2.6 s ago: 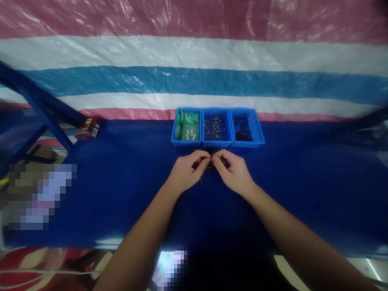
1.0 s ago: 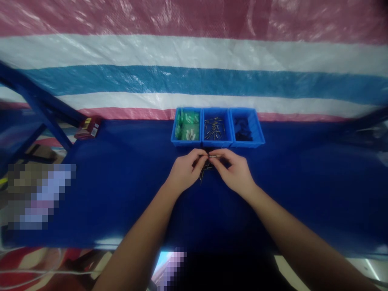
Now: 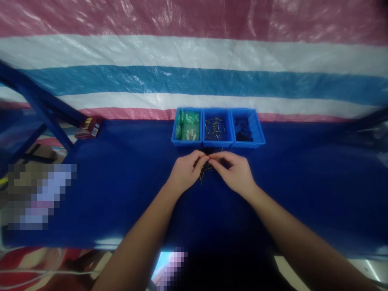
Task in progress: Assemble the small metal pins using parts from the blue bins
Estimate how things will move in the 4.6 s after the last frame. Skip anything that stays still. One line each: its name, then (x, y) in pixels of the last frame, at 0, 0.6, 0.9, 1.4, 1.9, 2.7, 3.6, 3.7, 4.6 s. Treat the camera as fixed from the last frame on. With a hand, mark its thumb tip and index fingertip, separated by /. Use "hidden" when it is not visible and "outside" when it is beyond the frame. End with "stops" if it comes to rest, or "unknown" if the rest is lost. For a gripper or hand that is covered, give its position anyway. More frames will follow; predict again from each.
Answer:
right hand: (210, 160)/(209, 157) (211, 160)/(208, 156) (213, 158)/(210, 156) (212, 161)/(209, 158) (212, 159)/(208, 157) (214, 158)/(210, 156) (212, 157)/(213, 169) (211, 157)/(212, 164) (212, 160)/(212, 159)

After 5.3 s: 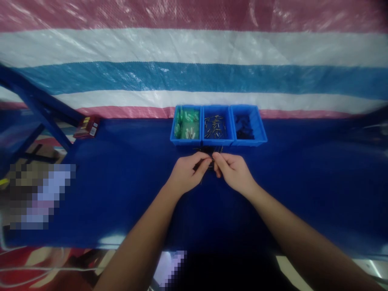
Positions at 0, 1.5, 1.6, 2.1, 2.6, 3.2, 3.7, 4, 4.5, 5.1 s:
small metal pin: hidden hidden hidden hidden (210, 160) (219, 157) (213, 157) (211, 157) (209, 155) (209, 154)
left hand: (209, 161)/(210, 162) (204, 157)/(204, 161) (205, 157)/(204, 162) (205, 157)/(204, 162) (205, 157)/(204, 162) (205, 158)/(204, 163) (210, 161)/(212, 155) (209, 161)/(210, 158) (204, 156)/(204, 159) (204, 155)/(204, 157)
right hand: (213, 153)/(217, 173) (219, 161)/(212, 155) (218, 163)/(209, 154) (217, 164)/(206, 156) (215, 163)/(207, 160) (223, 149)/(223, 141) (210, 160)/(215, 149) (209, 160)/(214, 149) (211, 156)/(211, 151) (211, 156)/(212, 153)

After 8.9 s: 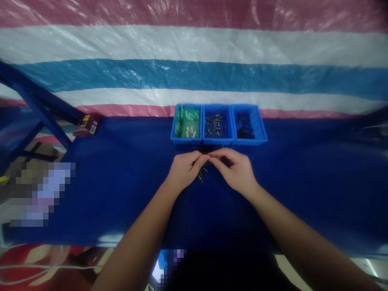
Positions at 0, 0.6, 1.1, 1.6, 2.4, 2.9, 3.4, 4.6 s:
left hand: (207, 157)/(206, 163) (208, 157)/(205, 162) (207, 158)/(208, 159) (211, 162)/(210, 155) (208, 159)/(209, 155) (208, 159)/(209, 156) (206, 157)/(207, 157) (206, 156)/(205, 159)

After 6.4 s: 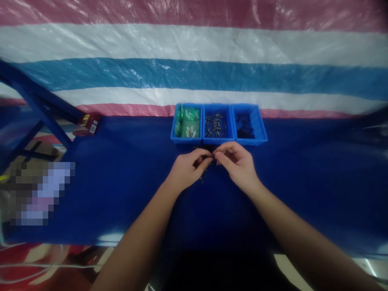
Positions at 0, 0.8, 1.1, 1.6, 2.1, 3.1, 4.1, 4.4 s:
left hand: (210, 161)/(210, 156) (202, 154)/(204, 154) stops
right hand: (215, 153)/(218, 151) (224, 144)/(225, 131) (222, 156)/(215, 151) (220, 159)/(210, 154) (217, 160)/(209, 157) (217, 162)/(209, 162) (219, 152)/(216, 149) (213, 156)/(213, 150)

